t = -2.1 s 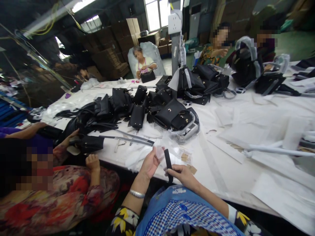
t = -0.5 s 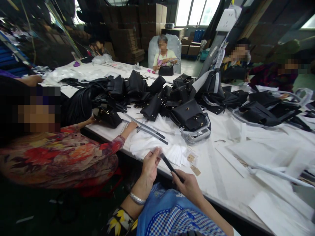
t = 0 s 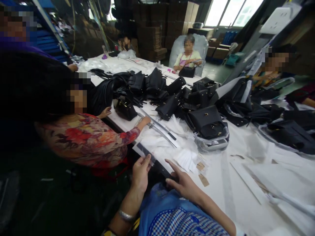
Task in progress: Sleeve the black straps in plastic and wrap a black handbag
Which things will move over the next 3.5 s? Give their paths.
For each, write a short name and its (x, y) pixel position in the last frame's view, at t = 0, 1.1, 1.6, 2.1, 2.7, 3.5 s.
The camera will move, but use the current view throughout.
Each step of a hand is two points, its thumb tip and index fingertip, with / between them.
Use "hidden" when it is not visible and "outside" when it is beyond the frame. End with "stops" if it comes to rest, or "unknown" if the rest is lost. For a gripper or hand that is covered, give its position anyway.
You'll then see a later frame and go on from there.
black strap: (165, 172) (159, 172) (167, 170) (167, 170) (183, 183) (179, 132)
clear plastic sleeve: (145, 153) (130, 173) (141, 167) (155, 167) (175, 162) (175, 130)
left hand: (150, 155)/(150, 153) (128, 171)/(126, 173) (142, 168)/(142, 168) (160, 165)/(159, 166) (185, 162)/(185, 162) (157, 122)/(156, 125)
right hand: (168, 179)/(167, 160) (161, 170)/(156, 159) (167, 164)/(160, 159) (170, 167)/(164, 156) (201, 157)/(195, 141) (210, 151)/(205, 149)

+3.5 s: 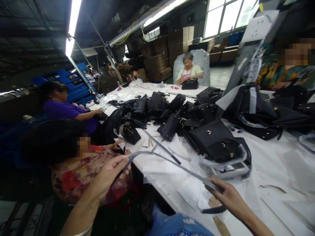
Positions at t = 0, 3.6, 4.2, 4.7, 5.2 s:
black strap: (170, 161) (159, 140) stops
clear plastic sleeve: (165, 159) (158, 139) stops
black strap: hidden outside (271, 226) (222, 202) (180, 207)
clear plastic sleeve: hidden hidden (160, 171) (162, 182) (171, 210)
left hand: (131, 160)/(133, 162) (229, 225)/(233, 221) (163, 179)/(164, 174) (169, 172)/(169, 176) (176, 188)/(176, 183)

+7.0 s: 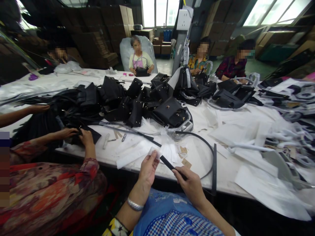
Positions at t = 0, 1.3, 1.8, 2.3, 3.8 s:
black strap: (183, 176) (140, 154) (141, 166) (142, 181) (155, 176)
clear plastic sleeve: (154, 153) (130, 154) (126, 166) (120, 181) (136, 169)
left hand: (156, 152)/(155, 151) (143, 161)/(142, 161) unknown

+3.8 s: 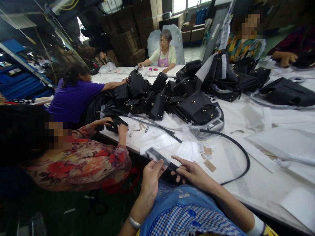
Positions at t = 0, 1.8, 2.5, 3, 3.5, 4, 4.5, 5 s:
black strap: (173, 168) (145, 117) (143, 120) stops
clear plastic sleeve: (157, 157) (143, 115) (139, 119) stops
black strap: (244, 152) (244, 152) (244, 154) (244, 158) (247, 163) (240, 159) (224, 166) (223, 164)
clear plastic sleeve: hidden hidden hidden (156, 139) (156, 139) (155, 138) (160, 156) (149, 153)
left hand: (163, 160)/(163, 160) (137, 117)/(137, 117) (184, 154)/(182, 150) (180, 149)/(180, 151) (159, 145)/(158, 143) (154, 139)/(154, 142) (163, 147)/(164, 147) (151, 142)/(153, 141)
right hand: (176, 169)/(171, 156) (172, 125)/(172, 121) (217, 186)/(212, 183) (208, 169)/(205, 168) (204, 171)/(201, 171) (195, 166)/(193, 170) (170, 164)/(167, 166) (167, 152)/(165, 156)

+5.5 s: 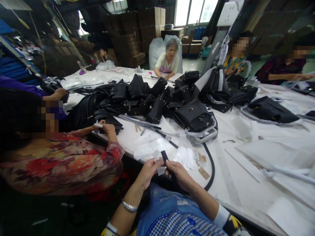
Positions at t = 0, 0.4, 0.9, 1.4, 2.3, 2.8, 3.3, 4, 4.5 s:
black strap: (213, 174) (203, 178) (199, 192) (197, 178) (202, 183) (210, 194) (200, 183) (177, 171) (178, 177)
clear plastic sleeve: (160, 167) (152, 163) (148, 163) (160, 167) (166, 160) (168, 166) (168, 161) (147, 147) (156, 160)
left hand: (161, 157)/(164, 158) (154, 156)/(153, 152) (153, 154)/(152, 152) (155, 156)/(156, 154) (165, 157)/(163, 156) (166, 158)/(165, 158) (166, 158)/(165, 157) (155, 153)/(153, 153) (160, 158)/(158, 158)
right hand: (167, 160)/(160, 166) (166, 164)/(162, 172) (164, 174)/(163, 183) (179, 157)/(174, 159) (179, 164)/(171, 164) (171, 167)/(168, 177) (170, 170)/(169, 175) (186, 181)/(181, 164) (184, 183)/(178, 163)

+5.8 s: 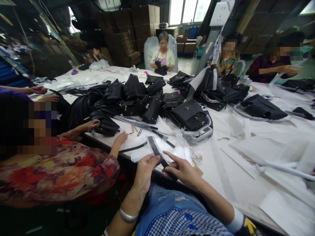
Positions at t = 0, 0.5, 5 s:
black strap: (163, 163) (174, 174) hidden
clear plastic sleeve: (154, 147) (178, 161) hidden
left hand: (160, 156)/(160, 155) (174, 170)/(178, 170) (163, 127)/(163, 130)
right hand: (167, 168)/(165, 150) (167, 147)/(163, 140) (211, 141)/(210, 144)

